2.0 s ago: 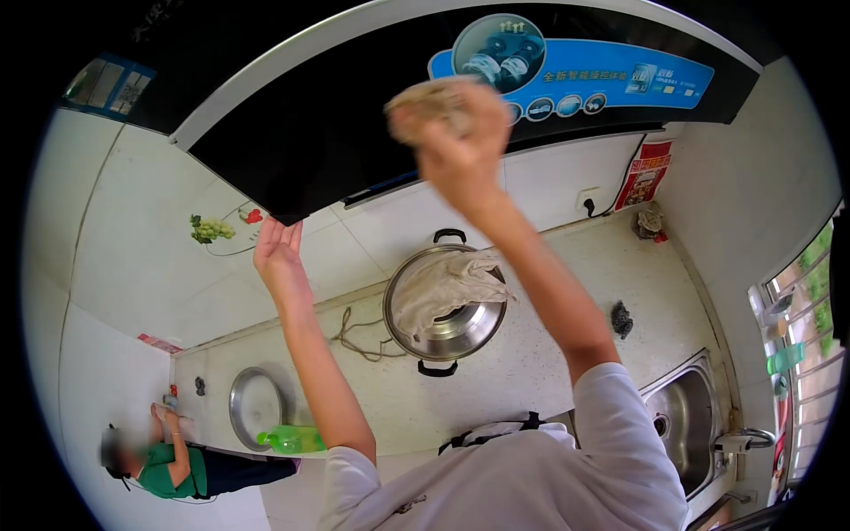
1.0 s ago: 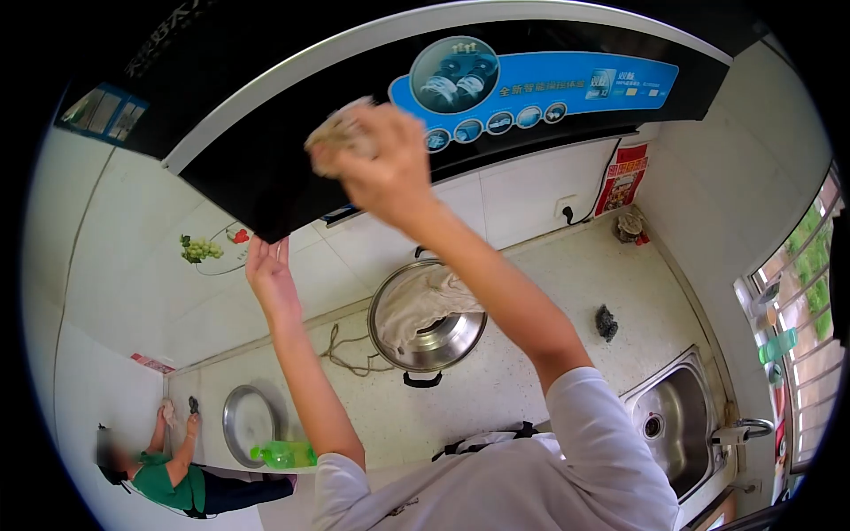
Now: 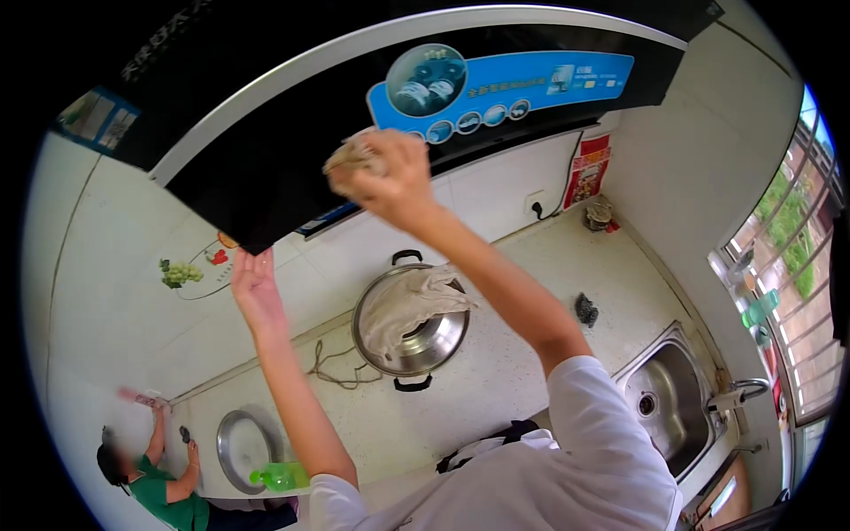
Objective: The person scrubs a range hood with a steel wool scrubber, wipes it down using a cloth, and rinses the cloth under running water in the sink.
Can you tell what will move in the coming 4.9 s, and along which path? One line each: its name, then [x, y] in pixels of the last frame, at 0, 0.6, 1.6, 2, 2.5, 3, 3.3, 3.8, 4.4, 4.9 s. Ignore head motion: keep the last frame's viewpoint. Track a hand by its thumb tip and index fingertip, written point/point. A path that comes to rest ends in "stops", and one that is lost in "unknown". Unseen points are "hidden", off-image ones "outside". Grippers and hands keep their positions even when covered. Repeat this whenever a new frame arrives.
beige cleaning cloth: [356, 162] [592, 103] [629, 40] [496, 61] [595, 78] [623, 86] [543, 111] [640, 156] [500, 381] [461, 417]
left hand: [258, 270]/[251, 232] [277, 275]/[271, 244] [425, 183]/[418, 159] [419, 185]/[415, 166] [427, 182]/[423, 179] [425, 181]/[425, 170] [426, 179]/[428, 163] [434, 185]/[431, 163] [462, 383]/[502, 353] [428, 423]/[456, 395]
right hand: [342, 185]/[355, 180] [577, 110]/[591, 94] [608, 39]/[622, 33] [485, 84]/[496, 68] [582, 74]/[591, 69] [608, 89]/[620, 83] [529, 127]/[542, 121] [652, 145]/[634, 129] [518, 385]/[511, 350] [482, 421]/[477, 400]

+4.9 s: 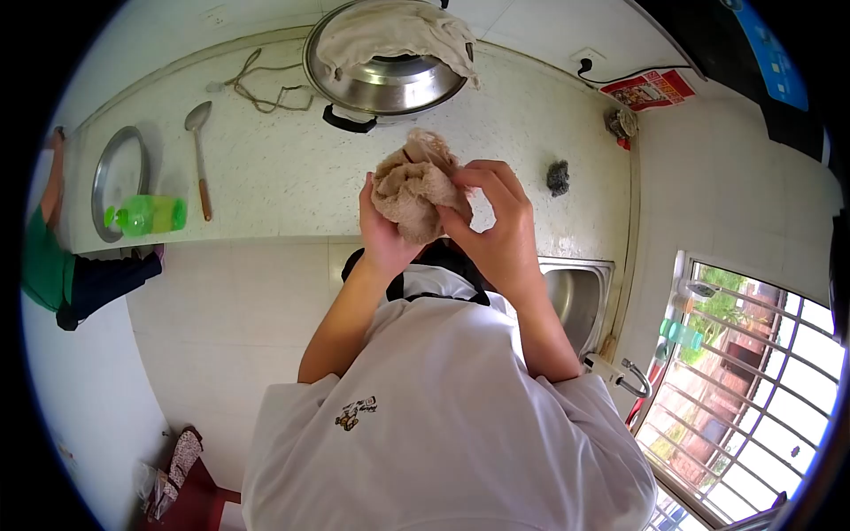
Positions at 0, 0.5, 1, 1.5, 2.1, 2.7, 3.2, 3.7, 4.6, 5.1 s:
beige cleaning cloth: [418, 189] [440, 219] [451, 209] [438, 218] [424, 206] [420, 186] [488, 150] [715, 95] [778, 139] hidden
left hand: [360, 173]/[429, 151] [361, 192]/[434, 173] [424, 223]/[420, 195] [439, 231]/[430, 210] [403, 212]/[403, 195] [414, 181]/[410, 174] [464, 205]/[480, 183] [620, 12]/outside outside outside
right hand: [446, 211]/[461, 176] [479, 216]/[480, 198] [517, 182]/[503, 174] [449, 193]/[497, 160] [465, 178]/[467, 174] [438, 189]/[448, 176] [468, 178]/[497, 145] [707, 92]/[724, 89] [773, 133]/[786, 150] unknown

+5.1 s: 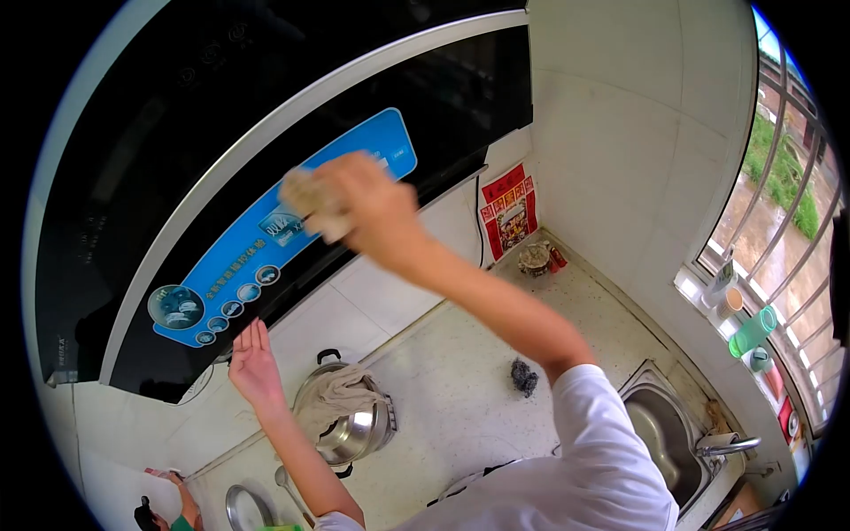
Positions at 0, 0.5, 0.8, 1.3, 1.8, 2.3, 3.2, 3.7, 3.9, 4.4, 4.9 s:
beige cleaning cloth: [315, 200] [545, 88] [374, 129] [476, 53] [491, 83] [571, 81] [554, 93] [538, 139] [526, 132] [527, 133] [542, 101]
right hand: [325, 213]/[322, 178] [532, 87]/[559, 73] [364, 145]/[391, 96] [469, 62]/[499, 32] [488, 90]/[511, 66] [565, 75]/[576, 71] [558, 77]/[575, 82] [540, 125]/[547, 128] [533, 121]/[532, 124] [538, 117]/[535, 118] [531, 111]/[553, 94]

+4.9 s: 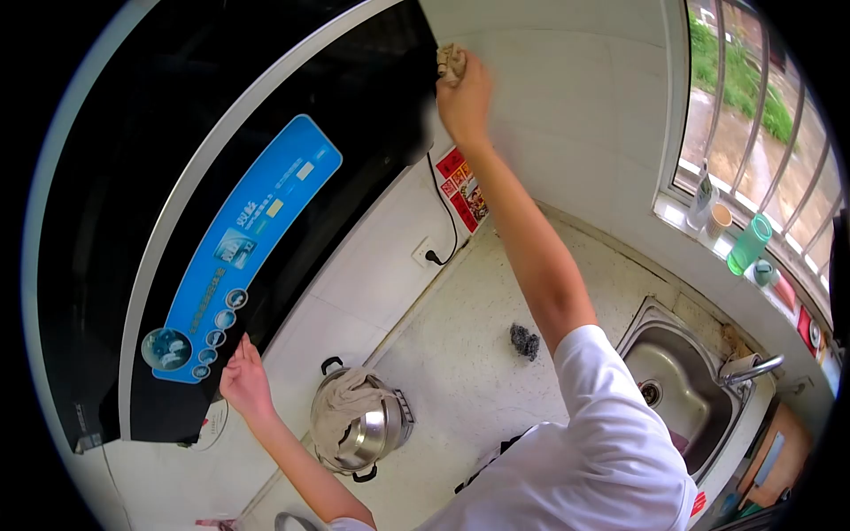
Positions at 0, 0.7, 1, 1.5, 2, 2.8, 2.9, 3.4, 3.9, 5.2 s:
beige cleaning cloth: [450, 62] [280, 240] [350, 144] [197, 312] [204, 194] [157, 476] [174, 483] [234, 497] [256, 493] outside
left hand: [233, 366]/[234, 368] [236, 365]/[236, 363] [237, 370]/[236, 355] [247, 367]/[236, 349] [246, 369]/[232, 354] [259, 372]/[236, 343] [265, 380]/[257, 347] [245, 510]/[223, 493] [256, 509]/[249, 491] outside/[357, 528]
right hand: [443, 75]/[460, 52] [293, 263]/[274, 232] [351, 158]/[355, 127] [216, 322]/[189, 299] [204, 213]/[202, 179] [163, 477]/[148, 469] [174, 481]/[161, 474] [238, 497]/[225, 480] [254, 484]/[248, 476] outside

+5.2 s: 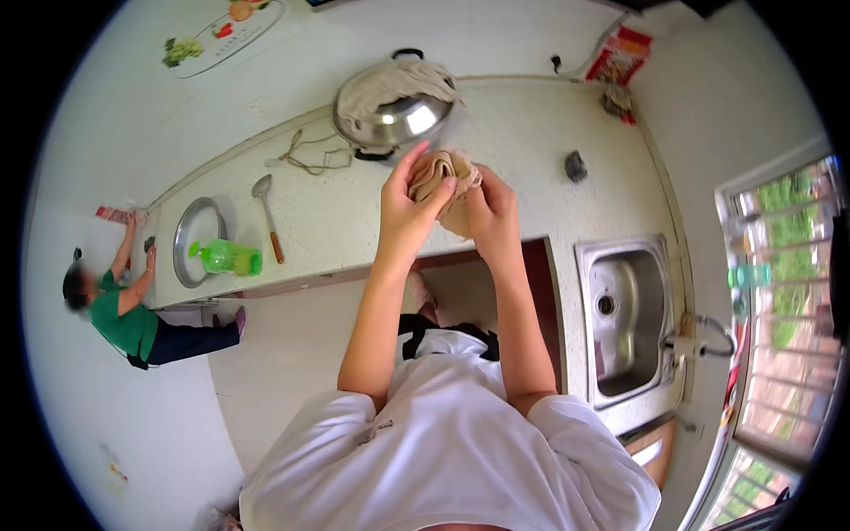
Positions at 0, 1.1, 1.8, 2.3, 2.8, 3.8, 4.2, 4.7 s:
beige cleaning cloth: [445, 183] [227, 263] [115, 298] [132, 282] [246, 239] [416, 202] [392, 204] [361, 211]
left hand: [449, 174]/[433, 143] [161, 266]/[152, 239] [54, 298]/[45, 278] [73, 281]/[62, 263] [213, 256]/[208, 238] [365, 191]/[396, 170] [349, 191]/[380, 167] [317, 211]/[335, 192]
right hand: [466, 180]/[457, 164] [308, 244]/[305, 239] [180, 304]/[176, 286] [201, 290]/[194, 267] [227, 228]/[232, 217] [457, 198]/[456, 195] [437, 200]/[453, 203] [387, 199]/[386, 198]

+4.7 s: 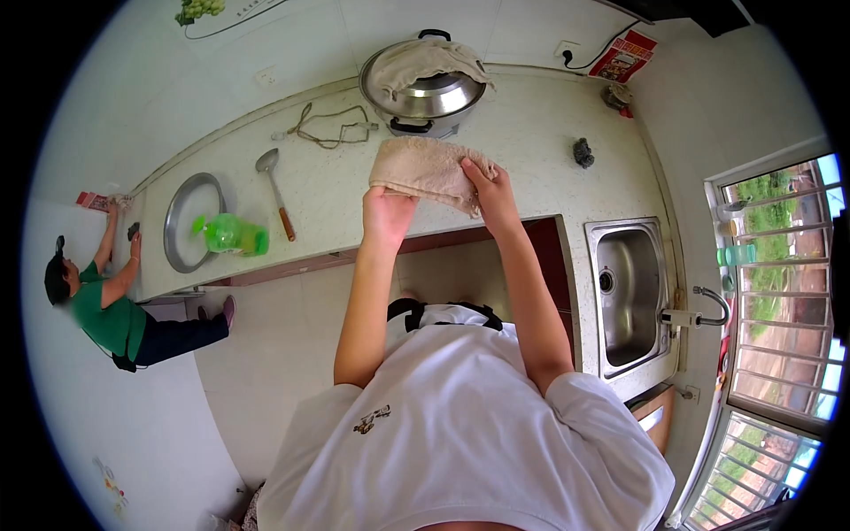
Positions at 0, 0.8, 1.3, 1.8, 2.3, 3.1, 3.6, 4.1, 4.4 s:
beige cleaning cloth: [430, 173] [423, 162] outside outside outside hidden hidden hidden hidden
left hand: [382, 169]/[399, 153] [425, 188]/[423, 134] outside outside outside outside stops
right hand: [464, 162]/[457, 162] [430, 125]/[411, 134] outside outside unknown

